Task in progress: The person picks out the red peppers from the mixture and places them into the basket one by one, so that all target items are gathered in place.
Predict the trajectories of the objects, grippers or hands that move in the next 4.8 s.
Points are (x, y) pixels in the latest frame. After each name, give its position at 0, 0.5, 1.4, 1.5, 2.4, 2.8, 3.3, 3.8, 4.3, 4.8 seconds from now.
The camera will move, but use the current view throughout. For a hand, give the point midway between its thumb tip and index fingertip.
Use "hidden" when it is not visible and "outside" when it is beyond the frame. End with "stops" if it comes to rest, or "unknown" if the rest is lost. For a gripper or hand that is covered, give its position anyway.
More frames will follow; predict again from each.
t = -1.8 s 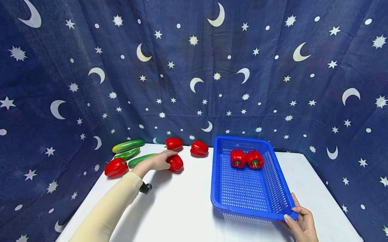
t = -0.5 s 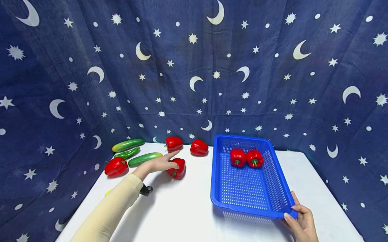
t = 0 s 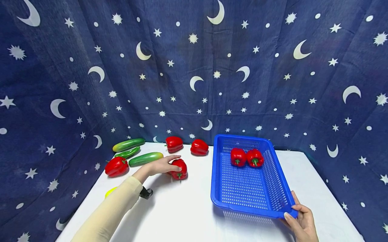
red bell pepper: (178, 169) (178, 169) (178, 169) (178, 169) (183, 161) (192, 161) (206, 161) (225, 168) (228, 169) (237, 163)
left hand: (182, 164) (181, 168) (181, 168) (181, 168) (186, 159) (194, 159) (209, 158) (228, 165) (231, 166) (238, 162)

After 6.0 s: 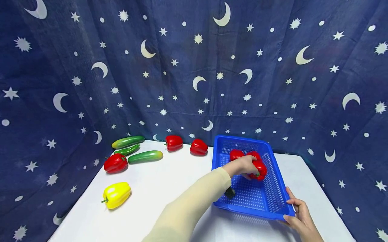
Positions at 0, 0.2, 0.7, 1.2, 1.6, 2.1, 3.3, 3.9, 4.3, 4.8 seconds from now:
red bell pepper: (257, 171) (257, 172) (258, 176) stops
left hand: (260, 169) (259, 170) (260, 175) (260, 176) (259, 174) (259, 170) (228, 149) (185, 149) (151, 145) (120, 154)

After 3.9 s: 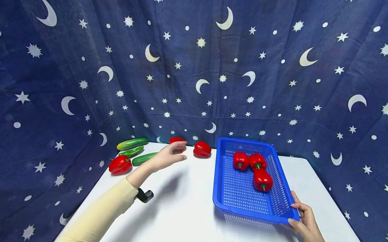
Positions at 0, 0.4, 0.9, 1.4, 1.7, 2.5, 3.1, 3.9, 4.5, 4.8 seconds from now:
red bell pepper: (120, 165) (120, 165) (120, 165) (121, 165) (121, 165) (139, 154) (187, 173) (188, 178) stops
left hand: (188, 151) (155, 147) (125, 156) (118, 159) (119, 161) (140, 151) (189, 171) (193, 177) (189, 174) (189, 175)

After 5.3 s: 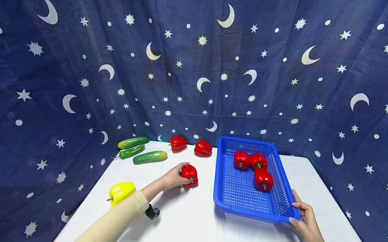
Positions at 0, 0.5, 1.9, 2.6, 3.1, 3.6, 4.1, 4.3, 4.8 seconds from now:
red bell pepper: (189, 175) (188, 176) (206, 149) (231, 151) (239, 157) (244, 166) (247, 178) stops
left hand: (191, 174) (190, 174) (206, 148) (234, 151) (241, 157) (247, 165) (250, 178) stops

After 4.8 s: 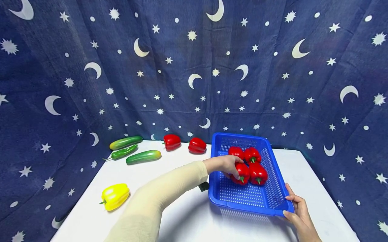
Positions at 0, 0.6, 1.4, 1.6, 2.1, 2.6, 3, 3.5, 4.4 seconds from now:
left hand: (243, 173) (242, 175) (241, 175) (241, 173) (240, 172) (240, 170) (242, 162) (237, 143) (211, 131)

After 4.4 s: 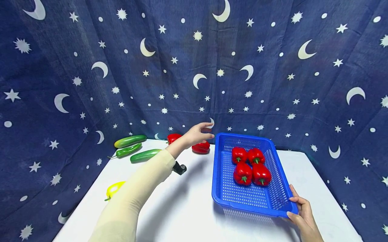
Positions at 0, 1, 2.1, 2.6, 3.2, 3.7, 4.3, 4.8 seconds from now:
red bell pepper: (201, 147) (201, 147) (201, 147) (203, 146) (201, 148) (195, 154) (189, 164) (188, 164)
left hand: (215, 130) (203, 134) (201, 143) (204, 144) (202, 147) (195, 155) (192, 160) (194, 161)

